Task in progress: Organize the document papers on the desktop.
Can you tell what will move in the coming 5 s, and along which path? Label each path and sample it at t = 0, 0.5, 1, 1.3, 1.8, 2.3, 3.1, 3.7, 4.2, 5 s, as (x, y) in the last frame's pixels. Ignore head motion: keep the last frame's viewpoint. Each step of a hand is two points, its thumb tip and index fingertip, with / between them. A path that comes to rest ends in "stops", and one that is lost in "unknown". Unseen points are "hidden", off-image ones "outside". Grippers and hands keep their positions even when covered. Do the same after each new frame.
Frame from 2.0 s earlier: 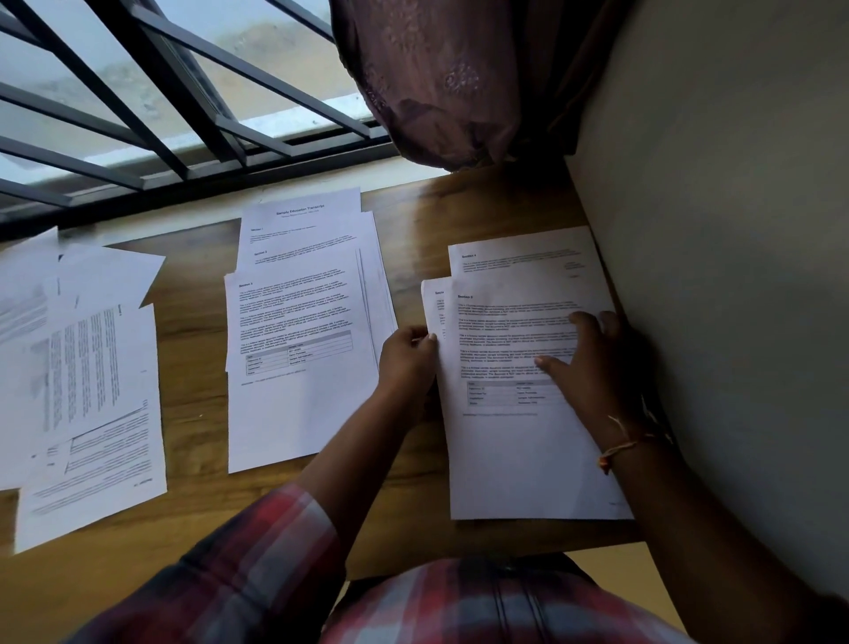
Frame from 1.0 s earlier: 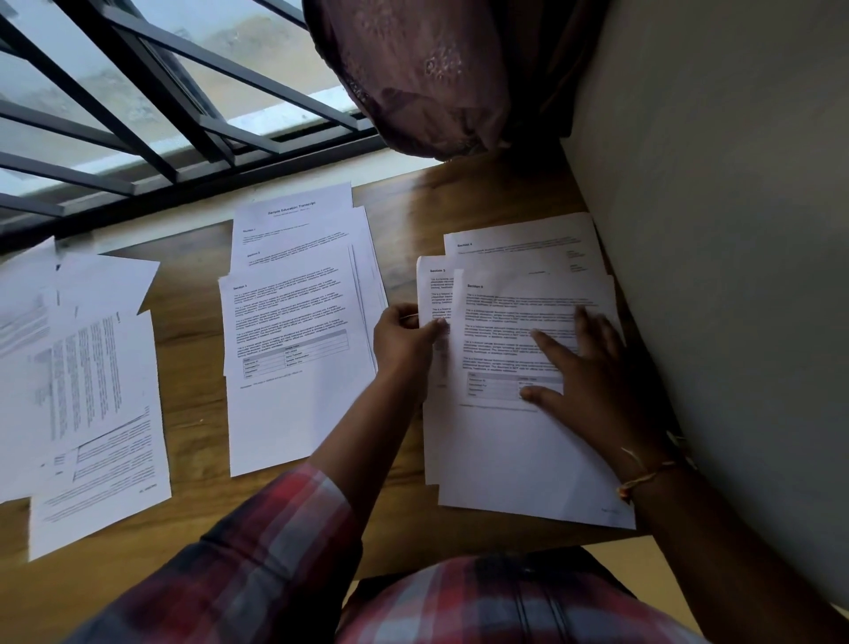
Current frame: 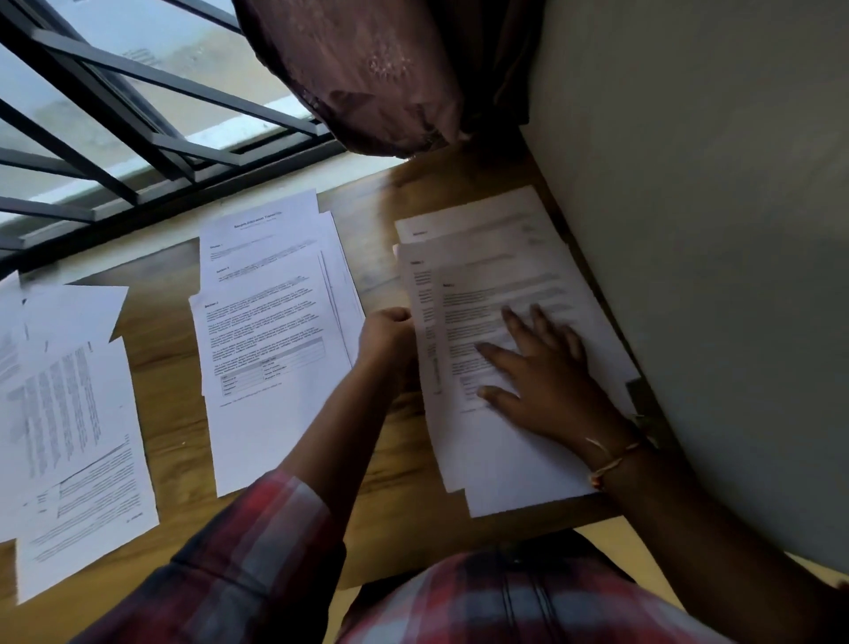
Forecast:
printed sheet with text and table: (475, 219) (462, 232) (458, 235) (408, 236) (345, 323) (353, 318) (173, 304) (250, 386) (303, 422) (314, 482)
left hand: (426, 315)/(433, 329) (409, 320)/(418, 333) (421, 320)/(416, 329) (369, 310)/(369, 313) (316, 353)/(315, 351) (339, 358)/(332, 342) (141, 364)/(149, 364) (198, 420)/(195, 405) (235, 444)/(234, 426) (242, 511)/(245, 485)
right hand: (477, 383)/(474, 334) (474, 396)/(479, 345) (439, 397)/(446, 339) (442, 400)/(450, 350) (450, 396)/(462, 348) (450, 396)/(464, 346) (464, 375)/(490, 317) (464, 366)/(480, 322) (461, 359)/(473, 334) (440, 376)/(466, 347)

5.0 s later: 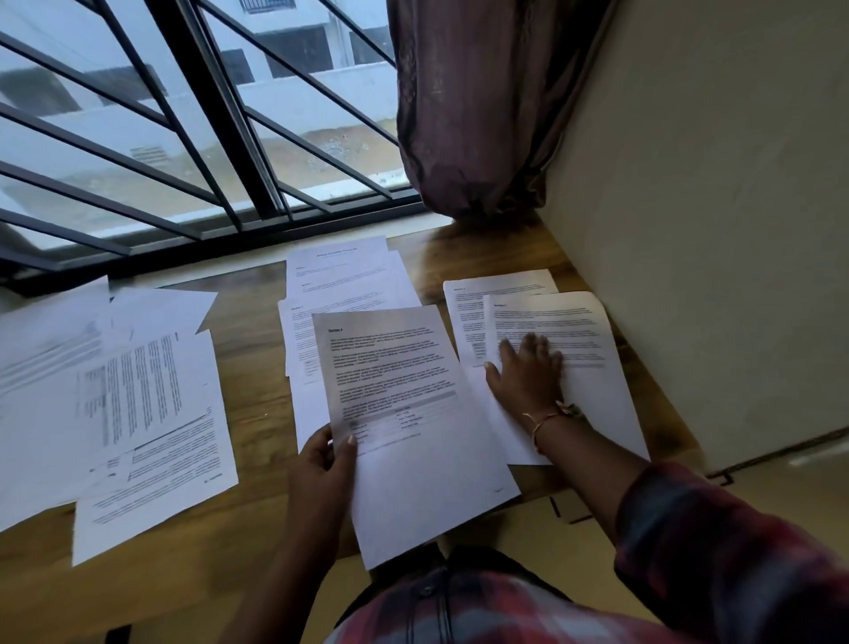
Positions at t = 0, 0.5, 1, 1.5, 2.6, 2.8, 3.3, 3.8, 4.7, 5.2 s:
printed sheet with text and table: (409, 425) (417, 424) (405, 425) (409, 437) (350, 410) (266, 425) outside outside (98, 448) (67, 444)
printed sheet with text and table: (564, 376) (569, 374) (554, 378) (557, 381) (400, 321) (234, 312) (41, 430) (31, 439) outside hidden
left hand: (354, 439)/(354, 421) (360, 435)/(359, 419) (351, 435)/(352, 419) (354, 445)/(355, 430) (282, 424)/(292, 416) (195, 432)/(207, 419) outside outside (21, 465)/outside outside
right hand: (490, 369)/(508, 350) (508, 353)/(515, 360) (491, 364)/(499, 358) (507, 459)/(514, 407) (433, 365)/(437, 324) (290, 381)/(280, 342) (45, 500)/(49, 481) (38, 426)/(59, 437) (132, 414)/(148, 399) (107, 410)/(134, 399)

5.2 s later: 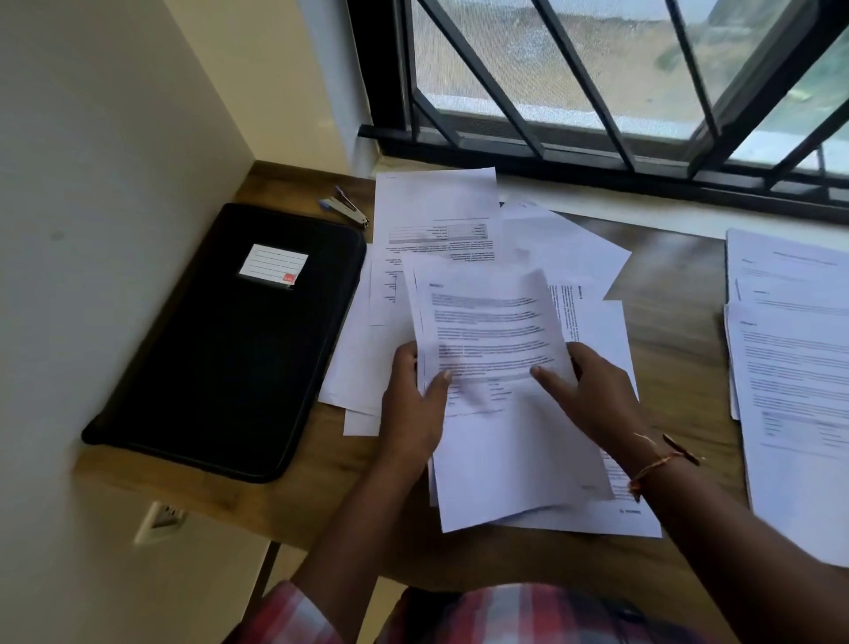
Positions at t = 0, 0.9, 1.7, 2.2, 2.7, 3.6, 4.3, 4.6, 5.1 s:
printed sheet with text and table: (504, 392) (583, 424) (545, 435) (550, 430) (575, 406) (565, 384) (604, 417) (614, 424) (618, 415)
printed sheet with text and table: (566, 312) (467, 349) (483, 335) (494, 310) (443, 336) (435, 340) hidden hidden hidden
printed sheet with text and table: (438, 232) (438, 232) (438, 232) (438, 232) (438, 232) (438, 232) (435, 249) (437, 252) (452, 328)
left hand: (453, 367)/(435, 345) (464, 385)/(428, 325) (462, 343)/(441, 305) (469, 334)/(456, 327) (422, 374)/(431, 360) (423, 385)/(433, 368) (445, 330)/(426, 293) (444, 329)/(432, 316) (433, 368)/(443, 367)
right hand: (538, 366)/(553, 359) (648, 397)/(645, 386) (610, 417)/(611, 410) (612, 416)/(611, 407) (638, 390)/(632, 376) (643, 373)/(634, 354) (665, 405)/(657, 391) (678, 412)/(673, 392) (669, 397)/(660, 374)

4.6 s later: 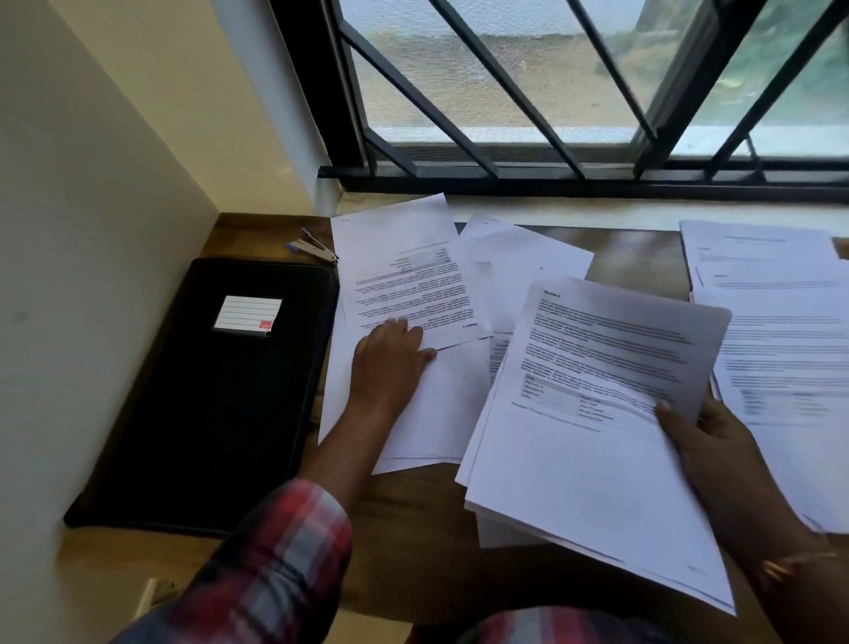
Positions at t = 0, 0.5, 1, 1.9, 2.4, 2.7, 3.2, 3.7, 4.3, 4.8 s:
printed sheet with text and table: (604, 425) (605, 416) (565, 433) (517, 458) (510, 471) (494, 488) (489, 467) (560, 419) (607, 380) (629, 334)
printed sheet with text and table: (409, 279) (433, 353) (395, 469) (386, 502) (393, 495) (386, 492) (371, 452) hidden hidden hidden
left hand: (425, 354)/(412, 343) (418, 396)/(428, 393) (340, 339)/(349, 331) (369, 508)/(333, 494) (399, 513)/(359, 496) (397, 509)/(373, 496) (390, 482)/(372, 452) (493, 420)/(474, 387) (533, 391)/(533, 367) (570, 386)/(554, 343)
right hand: (661, 404)/(653, 385) (650, 392)/(637, 370) (602, 388)/(592, 374) (556, 418)/(550, 411) (553, 424)/(548, 417) (539, 435)/(537, 427) (533, 403)/(528, 402) (613, 359)/(599, 350) (676, 376)/(685, 345) (745, 344)/(735, 315)

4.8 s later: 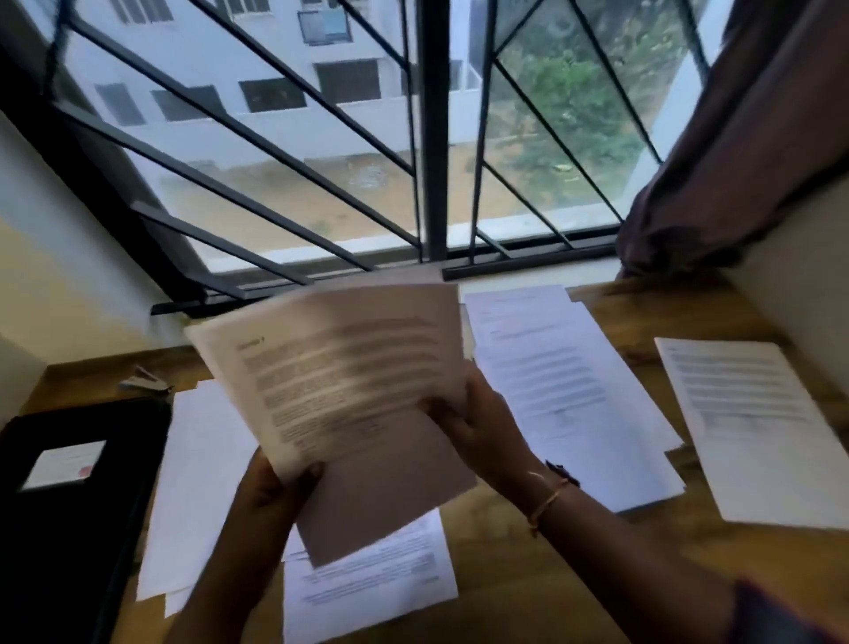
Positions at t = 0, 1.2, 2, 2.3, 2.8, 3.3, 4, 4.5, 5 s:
printed sheet with text and table: (356, 405) (584, 446) (574, 444) (572, 448) (569, 444) (558, 428) stops
printed sheet with text and table: (206, 478) (206, 478) (206, 478) (206, 478) (206, 478) (206, 478) (236, 468) (230, 459) (193, 387)
left hand: (321, 458)/(313, 424) (532, 465)/(517, 439) (518, 461)/(506, 447) (521, 464)/(505, 445) (515, 463)/(514, 441) (388, 479)/(366, 459) (274, 531)/(249, 510) (263, 529)/(251, 527) outside
right hand: (424, 394)/(434, 372) (619, 412)/(618, 398) (613, 417)/(616, 392) (616, 419)/(609, 388) (614, 410)/(595, 402) (443, 458)/(441, 433) (319, 513)/(311, 457) (322, 507)/(300, 484) (275, 346)/(272, 335)

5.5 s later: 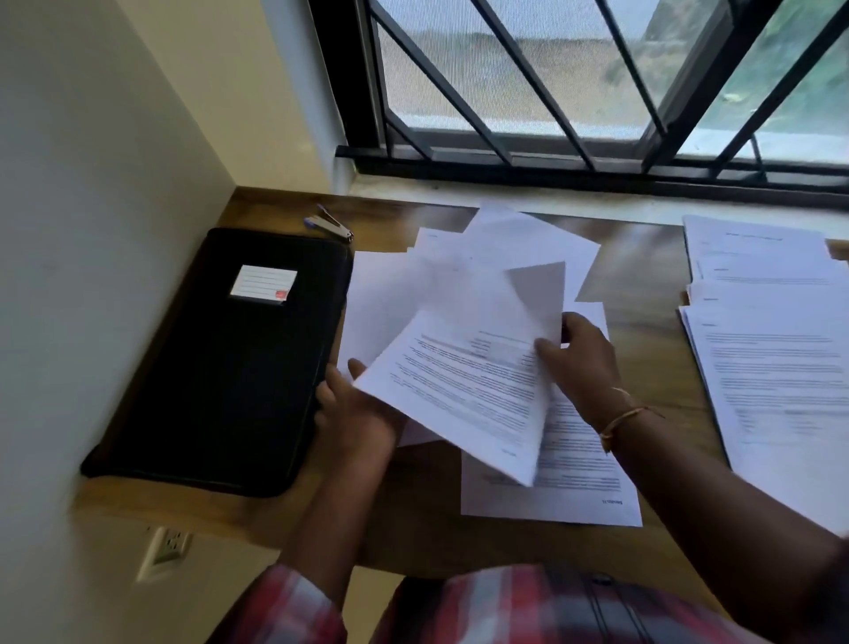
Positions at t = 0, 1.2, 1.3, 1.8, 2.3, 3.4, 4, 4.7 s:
printed sheet with text and table: (475, 365) (456, 369) (466, 377) (490, 391) (518, 401) (577, 362) (545, 372) (504, 390)
printed sheet with text and table: (378, 305) (378, 305) (378, 305) (378, 305) (393, 334) (462, 397) (404, 334) (417, 345)
left hand: (394, 389)/(356, 367) (418, 358)/(413, 340) (415, 360)/(412, 336) (402, 358)/(392, 340) (390, 387)/(341, 371) (382, 405)/(398, 404) (395, 427)/(398, 423) (402, 360)/(381, 347)
right hand: (543, 343)/(542, 331) (511, 399)/(498, 414) (521, 365)/(525, 355) (540, 350)/(547, 338) (565, 365)/(564, 346) (612, 325)/(601, 308) (609, 358)/(601, 352) (564, 377)/(569, 366)

